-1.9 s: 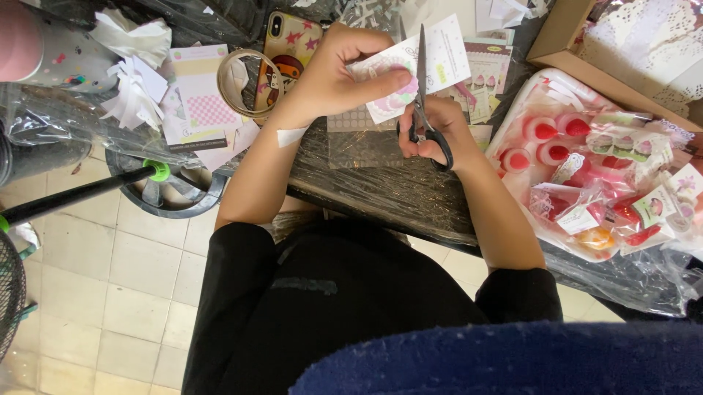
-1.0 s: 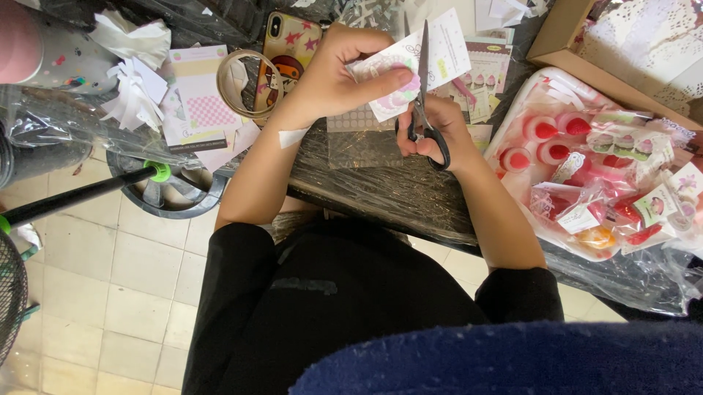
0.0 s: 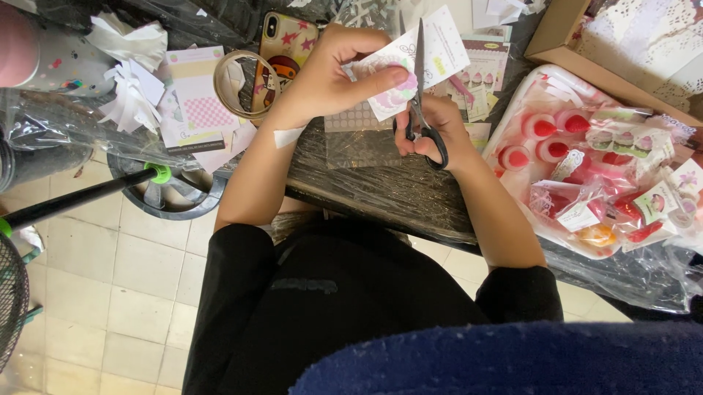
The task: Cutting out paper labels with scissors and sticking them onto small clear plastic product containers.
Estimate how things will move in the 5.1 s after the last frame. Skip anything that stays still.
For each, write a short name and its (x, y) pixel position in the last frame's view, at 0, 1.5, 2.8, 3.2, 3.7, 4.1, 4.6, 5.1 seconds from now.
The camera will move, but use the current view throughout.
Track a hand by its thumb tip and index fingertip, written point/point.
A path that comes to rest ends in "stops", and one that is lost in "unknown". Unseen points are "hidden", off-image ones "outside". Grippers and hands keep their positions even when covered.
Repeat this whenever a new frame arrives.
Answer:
white paper with pink cupcake label: (409, 64) (410, 73) (404, 68) (410, 73) (404, 73) stops
left hand: (401, 78)/(393, 77) (401, 88)/(398, 81) (394, 60)/(389, 65) (399, 69)/(395, 74) (394, 68)/(392, 70) (391, 72)/(389, 70) (389, 70)/(387, 67) (390, 76)/(385, 75)

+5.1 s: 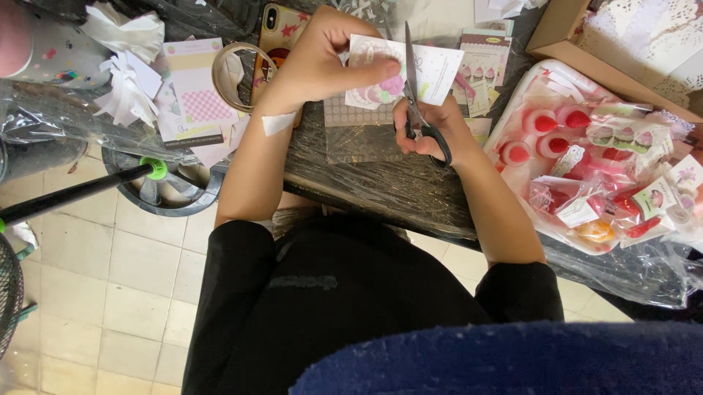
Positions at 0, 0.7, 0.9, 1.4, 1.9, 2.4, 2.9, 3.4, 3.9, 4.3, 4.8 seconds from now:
black-handled scissors: (412, 99) (410, 97) (421, 92) (416, 91) (416, 93) (421, 96) (423, 98) (428, 95) (434, 95) stops
white paper with pink cupcake label: (402, 72) (399, 70) (411, 59) (406, 56) (405, 60) (414, 61) (418, 70) (424, 67) (432, 65) (431, 59) (430, 57)
left hand: (391, 72)/(386, 72) (391, 69)/(387, 69) (387, 62)/(393, 49) (394, 66)/(394, 54) (395, 72)/(391, 59) (403, 71)/(403, 62) (406, 78)/(402, 73) (411, 76)/(409, 70) (420, 75)/(417, 72) stops
right hand: (421, 148)/(401, 120) (408, 147)/(402, 117) (423, 140)/(410, 117) (416, 136)/(408, 117) (416, 142)/(408, 115) (423, 143)/(407, 111) (424, 149)/(409, 89) (432, 146)/(411, 119) (439, 143)/(416, 121) (441, 137)/(415, 116) (442, 137)/(417, 115)

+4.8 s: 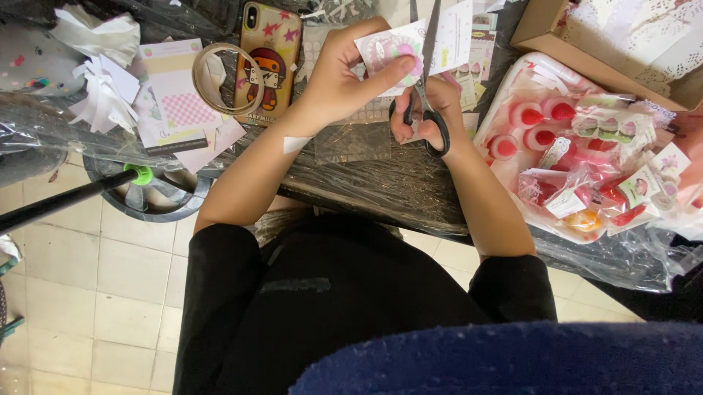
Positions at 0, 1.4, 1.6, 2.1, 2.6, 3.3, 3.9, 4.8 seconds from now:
black-handled scissors: (421, 84) (410, 86) (408, 86) (404, 89) (403, 92) (405, 91) (417, 88) (416, 88)
white paper with pink cupcake label: (415, 48) (400, 60) (399, 60) (393, 64) (391, 66) (396, 64) (410, 60) (409, 59)
left hand: (409, 67)/(400, 66) (389, 69)/(388, 67) (388, 70)/(391, 62) (382, 66)/(382, 66) (383, 68)/(377, 71) (387, 65)/(384, 68) (401, 65)/(399, 66) (402, 65)/(400, 69)
right hand: (430, 131)/(404, 108) (410, 136)/(400, 116) (416, 137)/(400, 115) (411, 135)/(392, 101) (410, 140)/(395, 112) (413, 141)/(397, 116) (427, 138)/(402, 114) (422, 135)/(402, 114)

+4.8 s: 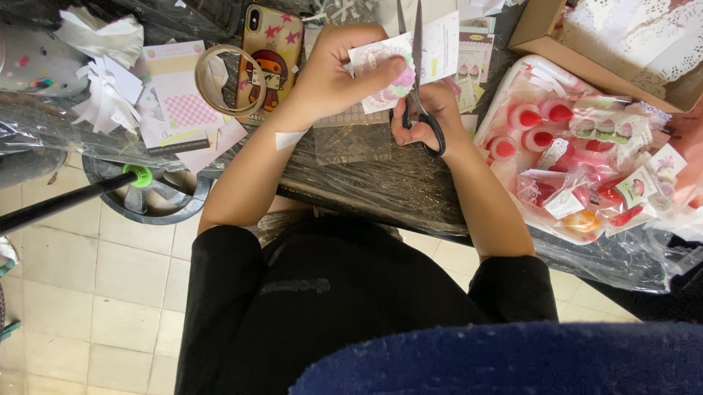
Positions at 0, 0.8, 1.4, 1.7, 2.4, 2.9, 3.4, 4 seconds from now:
white paper with pink cupcake label: (406, 60) (404, 60) (405, 58) (403, 53) (386, 21) (389, 23) (391, 30) (391, 34)
left hand: (400, 66)/(398, 70) (402, 67)/(401, 69) (398, 66)/(394, 68) (388, 48)/(386, 41) (372, 31)/(376, 12) (376, 29)/outside (382, 44)/(392, 27) (383, 46)/(393, 39)

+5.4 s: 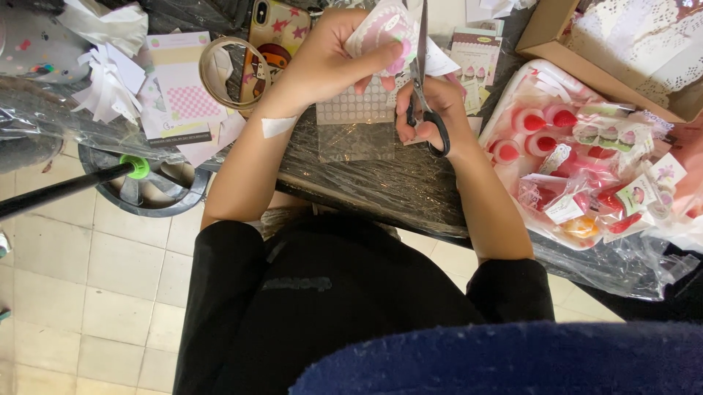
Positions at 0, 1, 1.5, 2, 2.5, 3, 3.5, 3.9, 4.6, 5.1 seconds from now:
white paper with pink cupcake label: (400, 43) (385, 43) (396, 43) (405, 47) (408, 50) (414, 55) (408, 53) (399, 53) (393, 53) (407, 56)
left hand: (398, 51)/(396, 62) (386, 52)/(384, 57) (397, 51)/(396, 61) (402, 55)/(403, 59) (404, 58)/(407, 62) (410, 66)/(411, 74) (405, 65)/(405, 67) (398, 69)/(395, 67) (395, 71)/(390, 70) (406, 68)/(408, 70)
right hand: (427, 132)/(402, 109) (414, 136)/(400, 115) (418, 135)/(402, 112) (425, 135)/(405, 111) (422, 137)/(405, 113) (433, 139)/(400, 104) (425, 139)/(402, 110) (418, 140)/(401, 114) (411, 140)/(400, 114) (424, 138)/(401, 111)

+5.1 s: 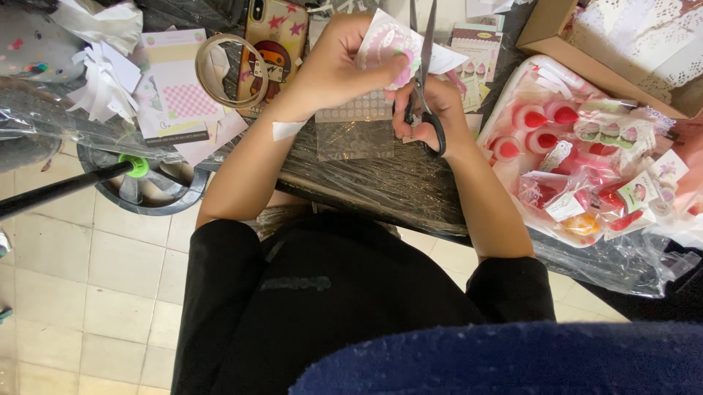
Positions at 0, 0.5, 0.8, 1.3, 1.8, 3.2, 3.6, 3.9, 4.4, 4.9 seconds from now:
white paper with pink cupcake label: (405, 52) (416, 58) (415, 57) (413, 59) (397, 57) (390, 52) (388, 52) (397, 51) (397, 50) (388, 50)
left hand: (404, 64)/(406, 65) (411, 65)/(408, 76) (409, 65)/(406, 75) (409, 70)/(406, 77) (396, 72)/(392, 70) (396, 61)/(391, 67) (395, 61)/(391, 66) (404, 55)/(402, 64) (405, 54)/(402, 62) (395, 62)/(391, 57)

